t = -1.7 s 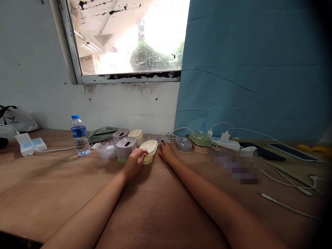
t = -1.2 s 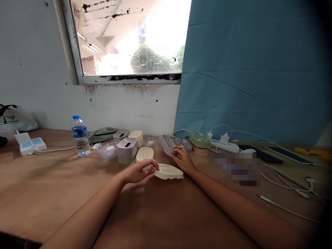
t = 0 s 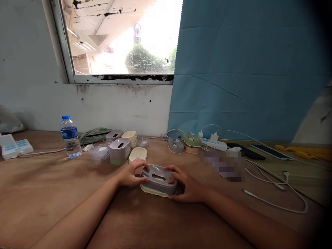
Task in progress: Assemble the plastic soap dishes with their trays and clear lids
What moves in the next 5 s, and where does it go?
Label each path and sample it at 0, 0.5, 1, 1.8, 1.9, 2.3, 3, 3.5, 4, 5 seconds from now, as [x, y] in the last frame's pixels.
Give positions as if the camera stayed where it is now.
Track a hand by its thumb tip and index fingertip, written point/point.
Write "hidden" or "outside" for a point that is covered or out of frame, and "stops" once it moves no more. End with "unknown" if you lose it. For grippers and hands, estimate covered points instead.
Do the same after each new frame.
cream soap dish tray: [157, 189] [157, 189] [157, 189] [167, 189] [168, 189] [167, 189] [167, 187] [166, 183] [167, 181] [165, 181]
mauve slotted soap dish: [159, 179] [159, 180] [165, 181] stops
clear lid with round sticker: [144, 142] [144, 142] [144, 142] [144, 142] [144, 142] [144, 142] [144, 142] [144, 142] [146, 145] [153, 154]
left hand: [149, 181]/[149, 172] [146, 190]/[146, 178] [154, 190]/[152, 179] [153, 190]/[156, 180] [153, 191]/[156, 180] [152, 190]/[156, 180] [158, 191]/[159, 182] [156, 191]/[159, 185] [145, 146]/[151, 139] [140, 150]/[137, 146]
right hand: [173, 200]/[172, 186] [174, 202]/[172, 190] [178, 201]/[175, 186] [178, 200]/[167, 177] [178, 200]/[167, 178] [177, 199]/[168, 180] [177, 196]/[167, 177] [176, 201]/[165, 172] stops

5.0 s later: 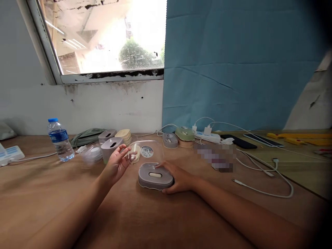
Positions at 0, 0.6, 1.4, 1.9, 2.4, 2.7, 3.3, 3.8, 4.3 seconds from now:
mauve slotted soap dish: [156, 176] [155, 176] [155, 177] [155, 177] [157, 178] [157, 178] [158, 178] [161, 173] [166, 134]
clear lid with round sticker: [143, 151] [143, 148] [162, 157] [157, 172] [157, 171] [158, 171] [158, 172] [161, 166] [166, 129]
left hand: [129, 148]/[125, 145] [137, 161]/[128, 164] [139, 165]/[138, 158] [144, 170]/[144, 162] [146, 171]/[145, 165] [146, 170]/[145, 166] [147, 171]/[145, 166] [135, 156]/[137, 160] [134, 156]/[136, 162]
right hand: [166, 194]/[156, 168] [164, 195]/[158, 167] [163, 178]/[166, 154] [163, 187]/[158, 163] [162, 186]/[158, 164] [163, 185]/[158, 163] [170, 191]/[157, 167] [173, 183]/[162, 163] [163, 138]/[168, 128]

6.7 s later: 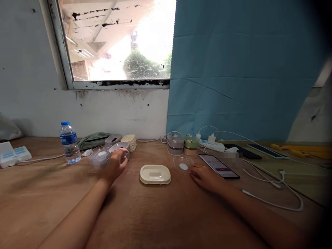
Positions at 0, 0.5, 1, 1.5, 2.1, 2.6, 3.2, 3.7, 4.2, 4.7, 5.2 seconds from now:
cream soap dish tray: [155, 174] [155, 174] [155, 174] [155, 175] [162, 181] [163, 181] [163, 181] hidden hidden hidden hidden
mauve slotted soap dish: [120, 148] [121, 149] [156, 168] [155, 173] [162, 180] [163, 181] [163, 181] [163, 181] [163, 181] [162, 181] [163, 184]
clear lid with round sticker: [183, 164] [183, 164] [183, 164] [183, 164] [180, 152] [166, 162] [164, 164] [164, 165] [162, 173] [162, 174] [163, 178]
left hand: [125, 158]/[129, 153] [121, 153]/[120, 148] [147, 173]/[147, 166] [145, 177]/[147, 166] [154, 192]/[152, 167] [153, 166]/[149, 157] [149, 166]/[147, 155] [150, 166]/[147, 157] [151, 167]/[149, 165] [150, 169]/[148, 169] [151, 171]/[150, 170]
right hand: [193, 174]/[190, 176] [188, 178]/[184, 176] [173, 182]/[167, 166] [167, 181]/[162, 171] [191, 155]/[189, 155] [186, 157]/[181, 157] [179, 177]/[181, 155] [177, 181]/[180, 158] [173, 182]/[173, 168] [175, 187]/[171, 168] [177, 195]/[172, 175]

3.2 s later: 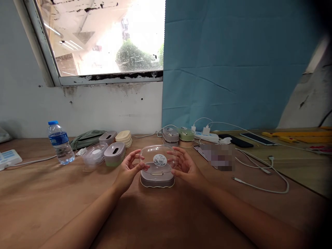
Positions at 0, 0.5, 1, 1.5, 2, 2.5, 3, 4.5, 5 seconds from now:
mauve slotted soap dish: [157, 176] [157, 176] [157, 176] [156, 176] [158, 179] [159, 180] [156, 161] [157, 141] [157, 141]
clear lid with round sticker: [158, 158] [158, 160] [157, 168] [156, 169] [158, 172] [158, 173] [155, 155] [156, 137] [156, 137]
mauve slotted soap dish: [114, 151] [114, 151] [114, 151] [114, 151] [114, 151] [114, 151] [114, 151] [143, 151] [163, 173]
left hand: [143, 162]/[140, 151] [143, 162]/[142, 153] [145, 162]/[144, 161] [145, 164]/[144, 164] [146, 166]/[145, 165] [146, 168]/[145, 165] [134, 159]/[130, 155] [139, 165]/[141, 160] [143, 158]/[147, 156]
right hand: [172, 171]/[174, 149] [171, 175]/[174, 151] [168, 175]/[167, 161] [169, 180]/[166, 162] [172, 188]/[167, 169] [174, 196]/[159, 172] [160, 170]/[158, 157] [165, 168]/[159, 155] [179, 184]/[171, 175]

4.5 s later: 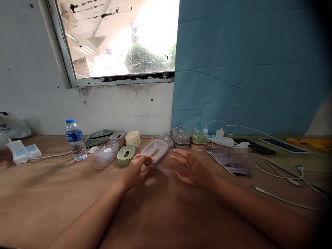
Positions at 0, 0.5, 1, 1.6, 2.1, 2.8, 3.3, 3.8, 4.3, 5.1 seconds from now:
mauve slotted soap dish: [155, 152] [175, 176] [176, 176] [191, 147] [179, 164] [174, 182] [172, 182] [171, 183] [171, 181] [169, 180]
cream soap dish tray: [133, 135] [133, 135] [143, 144] [164, 163] [177, 190] [170, 192] stops
clear lid with round sticker: [107, 151] [107, 151] [107, 151] [107, 151] [107, 151] [107, 151] [109, 149] [110, 148] [128, 138] [145, 150]
left hand: [151, 165]/[153, 161] [154, 159]/[158, 158] unknown
right hand: [178, 171]/[171, 157] [192, 188]/[183, 178] [193, 188]/[183, 177] [202, 166]/[199, 154] [194, 183]/[190, 170] [190, 200]/[185, 186] [191, 199]/[181, 185] [190, 198]/[178, 186] [191, 199]/[179, 187] [188, 194]/[178, 185]

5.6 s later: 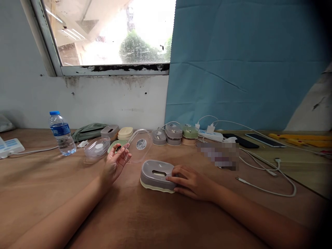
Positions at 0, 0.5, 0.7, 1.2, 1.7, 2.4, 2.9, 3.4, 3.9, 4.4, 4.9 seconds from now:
mauve slotted soap dish: [159, 175] [158, 178] [158, 178] [160, 176] [159, 176] [160, 180] [160, 181] [159, 181] [159, 181] [156, 173] [152, 136]
cream soap dish tray: [158, 185] [158, 185] [158, 185] [158, 185] [160, 186] [160, 182] [159, 181] [159, 181] [159, 181] [156, 176] hidden
clear lid with round sticker: [139, 145] [150, 141] [162, 153] [185, 154] [181, 156] [172, 158] [163, 173] [159, 174] [159, 175] [156, 165] [151, 131]
left hand: [123, 149]/[120, 145] [136, 157]/[129, 157] [147, 168]/[139, 167] [154, 190]/[159, 179] [153, 191]/[158, 182] [153, 199]/[160, 187] [145, 183]/[146, 160] [145, 197]/[145, 160] [145, 196]/[146, 160] [144, 182]/[147, 157] [128, 150]/[127, 146]
right hand: [177, 189]/[167, 180] [168, 177]/[167, 152] [151, 171]/[161, 145] [177, 167]/[183, 149] [175, 172]/[180, 152] [172, 179]/[176, 150] [170, 189]/[169, 158] [168, 194]/[161, 168] [169, 195]/[163, 170] [171, 192]/[163, 164] [161, 142]/[154, 139]

